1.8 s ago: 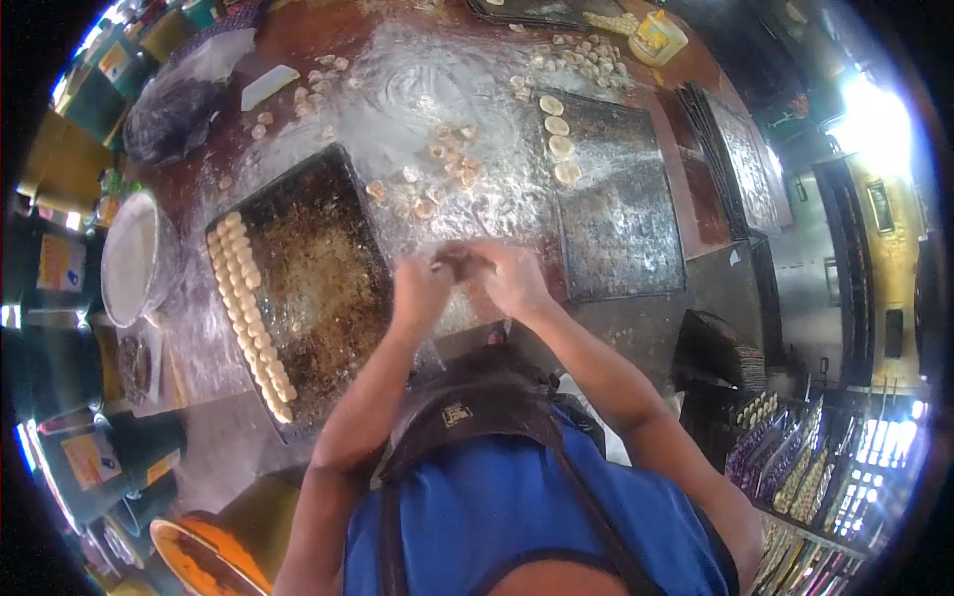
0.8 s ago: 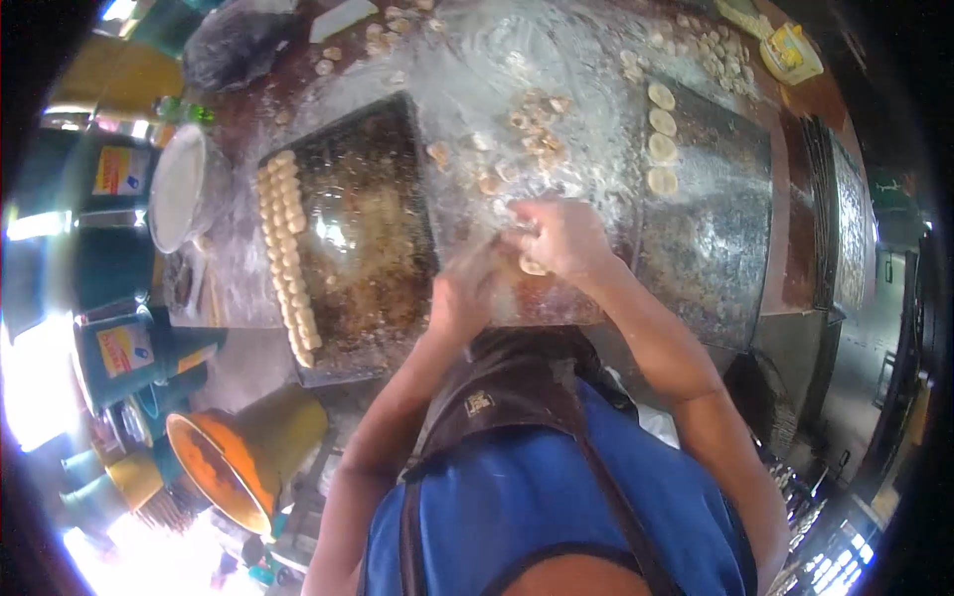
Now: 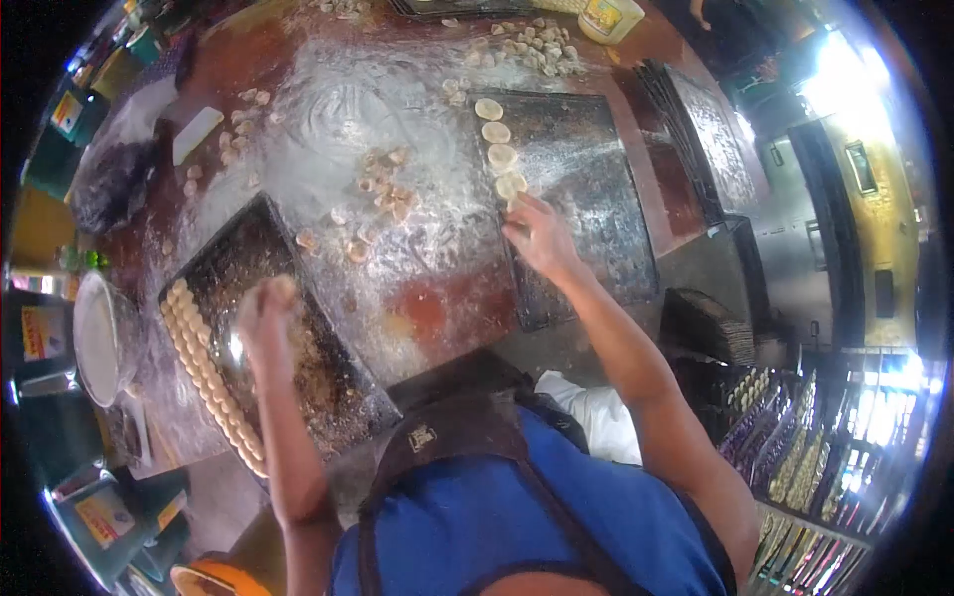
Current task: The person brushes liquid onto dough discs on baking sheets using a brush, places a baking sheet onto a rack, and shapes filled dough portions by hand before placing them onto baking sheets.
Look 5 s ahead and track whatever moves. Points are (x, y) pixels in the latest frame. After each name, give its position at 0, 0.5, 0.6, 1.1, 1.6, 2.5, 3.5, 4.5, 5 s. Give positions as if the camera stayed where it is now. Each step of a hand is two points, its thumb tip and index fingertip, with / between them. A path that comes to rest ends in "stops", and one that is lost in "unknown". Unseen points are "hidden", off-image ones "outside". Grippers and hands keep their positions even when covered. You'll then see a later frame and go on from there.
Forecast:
filled dough portion: (282, 288) (378, 310) (419, 314) (397, 315) (428, 299) hidden (530, 249) stops
filled dough portion: hidden hidden hidden hidden hidden hidden (404, 313) (426, 311) (420, 313)
left hand: (276, 280)/(275, 279) (389, 298)/(382, 289) (430, 303)/(427, 297) (385, 334)/(391, 309) (403, 316)/(411, 296) (287, 326)/(280, 312) (419, 314)/(413, 307) (400, 332)/(409, 306) (415, 320)/(416, 303)
right hand: (513, 227)/(515, 212) (456, 206)/(441, 188) (404, 211)/(387, 202) (395, 339)/(392, 321) (434, 313)/(416, 295) (375, 287)/(381, 244) (424, 196)/(418, 182) (428, 315)/(415, 299) (429, 316)/(419, 303)

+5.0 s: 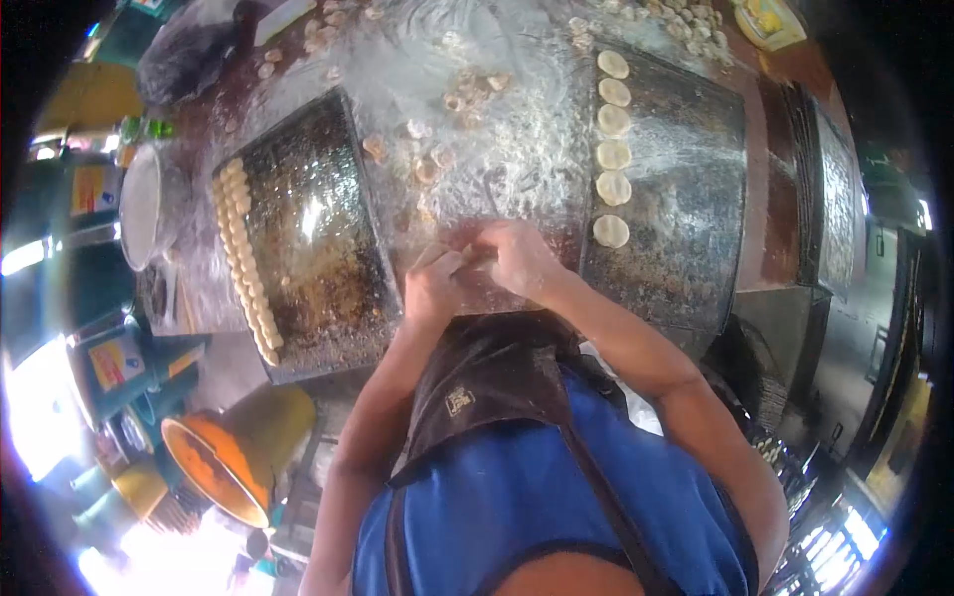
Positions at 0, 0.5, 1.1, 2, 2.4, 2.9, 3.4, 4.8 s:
filled dough portion: (473, 256) (532, 262) (605, 271) stops
filled dough portion: hidden hidden (343, 248) (405, 261) (482, 257) (478, 253) hidden (644, 72)
left hand: (463, 263)/(470, 247) (272, 345)/(268, 333) (318, 243)/(327, 225) (377, 281)/(393, 264) (439, 282)/(456, 260) (460, 258)/(464, 244) (310, 301)/(308, 287) (419, 209)/(437, 200)
right hand: (480, 264)/(474, 247) (431, 222)/(463, 200) (596, 291)/(608, 277) (386, 297)/(391, 277) (454, 278)/(447, 256) (496, 256)/(482, 239) (399, 235)/(423, 185) (443, 204)/(443, 185)

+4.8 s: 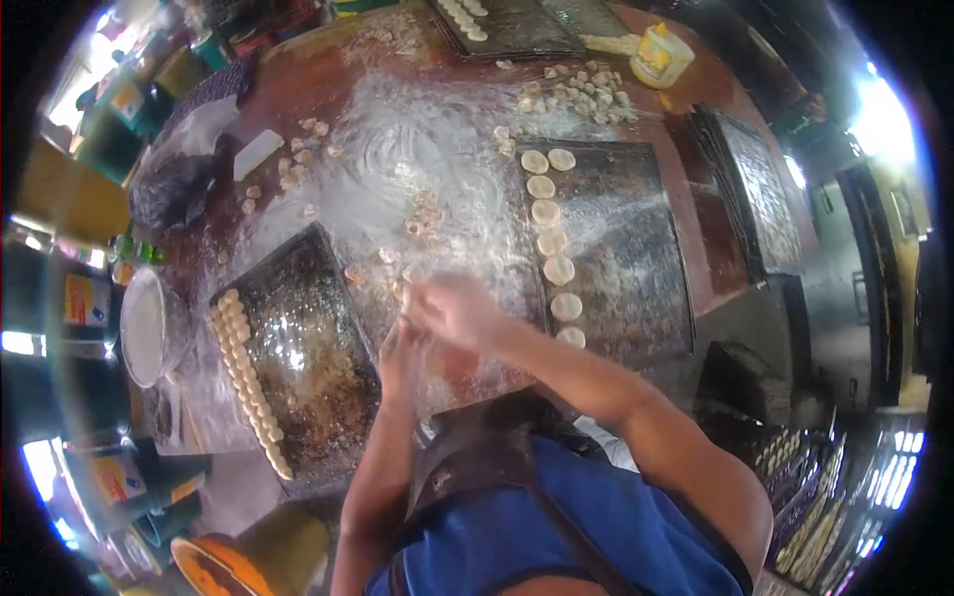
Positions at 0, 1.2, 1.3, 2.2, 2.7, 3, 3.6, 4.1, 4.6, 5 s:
filled dough portion: (408, 310) (458, 342) (459, 342) (519, 207) (478, 157) (502, 145) (585, 159) stops
filled dough portion: hidden hidden hidden hidden (404, 360) (382, 355) (460, 340) (492, 326) (403, 366) (455, 353)
left hand: (402, 322)/(415, 312) (453, 351)/(450, 338) (462, 353)/(456, 336) (284, 364)/(278, 357) (400, 362)/(404, 352) (382, 357)/(384, 349) (459, 342)/(459, 338) (492, 324)/(502, 326) (409, 350)/(422, 343) (443, 361)/(447, 342)
right hand: (421, 314)/(419, 298) (464, 341)/(448, 328) (460, 342)/(443, 325) (575, 195)/(575, 194) (490, 147)/(493, 143) (497, 153)/(506, 135) (583, 163)/(589, 149) (423, 201)/(407, 196) (418, 354)/(418, 337) (460, 345)/(448, 330)

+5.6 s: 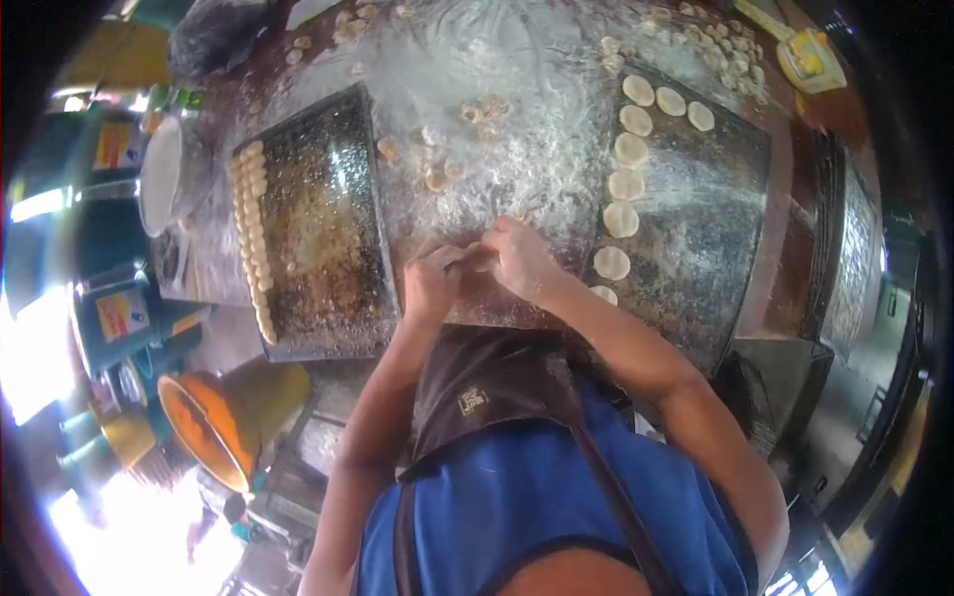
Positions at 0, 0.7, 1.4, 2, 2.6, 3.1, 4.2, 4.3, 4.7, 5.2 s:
filled dough portion: (474, 256) (478, 263) (727, 129) stops
filled dough portion: hidden (256, 293) (419, 260) (403, 244) (389, 261) (392, 239) (462, 262) (464, 263) (510, 247) (579, 225)
left hand: (466, 262)/(465, 249) (258, 289)/(254, 273) (413, 259)/(418, 246) (404, 229)/(424, 227) (396, 263)/(406, 253) (394, 236)/(409, 227) (449, 262)/(448, 245) (452, 266)/(452, 250) (367, 271)/(360, 248) (248, 255)/(243, 243)
right hand: (492, 253)/(480, 243) (475, 268)/(493, 252) (706, 112)/(714, 108) (428, 228)/(428, 212) (466, 175)/(460, 159) (403, 250)/(397, 231) (479, 263)/(473, 241) (476, 264)/(465, 240) (405, 244)/(421, 199) (585, 228)/(595, 201)

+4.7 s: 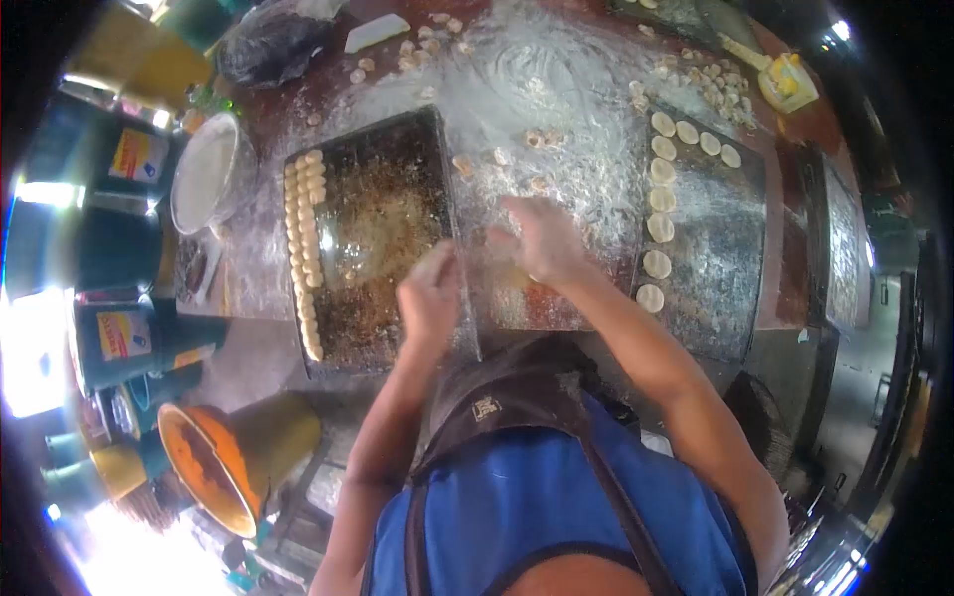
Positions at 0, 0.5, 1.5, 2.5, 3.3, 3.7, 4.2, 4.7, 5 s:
filled dough portion: (586, 246) (641, 221) (750, 169) stops
filled dough portion: hidden hidden (506, 243) (527, 222) (546, 261) (553, 254) (541, 267) (579, 258) (689, 154)
left hand: (457, 267)/(450, 244) (311, 253)/(305, 242) (504, 232)/(515, 236) (525, 239)/(530, 208) (537, 272)/(547, 244) (531, 257)/(530, 245) (472, 288)/(473, 266) (306, 332)/(301, 321) (456, 217)/(457, 213)
right hand: (491, 244)/(504, 206) (646, 227)/(648, 208) (552, 149)/(548, 131) (530, 229)/(520, 214) (556, 256)/(551, 239) (557, 254)/(549, 240) (502, 241)/(502, 206) (580, 266)/(582, 240) (680, 161)/(686, 149)

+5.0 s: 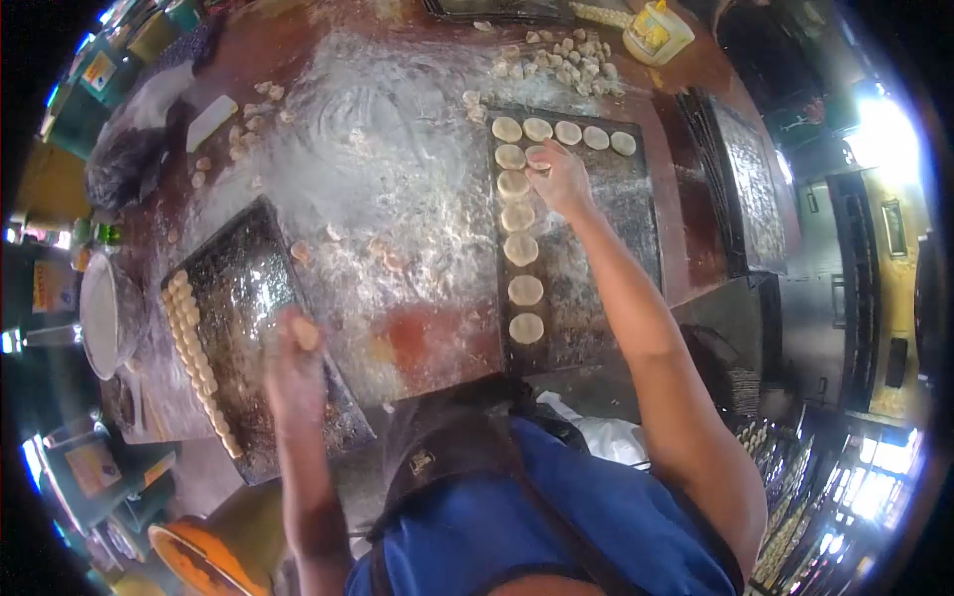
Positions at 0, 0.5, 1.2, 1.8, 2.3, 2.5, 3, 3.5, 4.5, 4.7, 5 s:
filled dough portion: (304, 332) (390, 338) (357, 372) (392, 333) (394, 346) (391, 344) (540, 224) (542, 179) (540, 188) stops
filled dough portion: hidden hidden hidden hidden hidden hidden (234, 344) (359, 365) (352, 376) (395, 351) (403, 332)
left hand: (291, 328)/(297, 318) (390, 330)/(396, 325) (349, 370)/(355, 351) (378, 344)/(376, 323) (311, 378)/(304, 360) (220, 405)/(205, 388) (215, 342)/(216, 331) (352, 367)/(361, 352) (349, 366)/(360, 347) (372, 360)/(378, 339) (387, 335)/(388, 320)
right hand: (527, 168)/(535, 150) (394, 279)/(388, 261) (369, 385)/(359, 365) (408, 331)/(398, 311) (337, 324)/(350, 288) (371, 332)/(391, 299) (535, 213)/(536, 203) (526, 204)/(543, 179) (368, 389)/(352, 374) (401, 352)/(385, 334) (414, 330)/(401, 315)

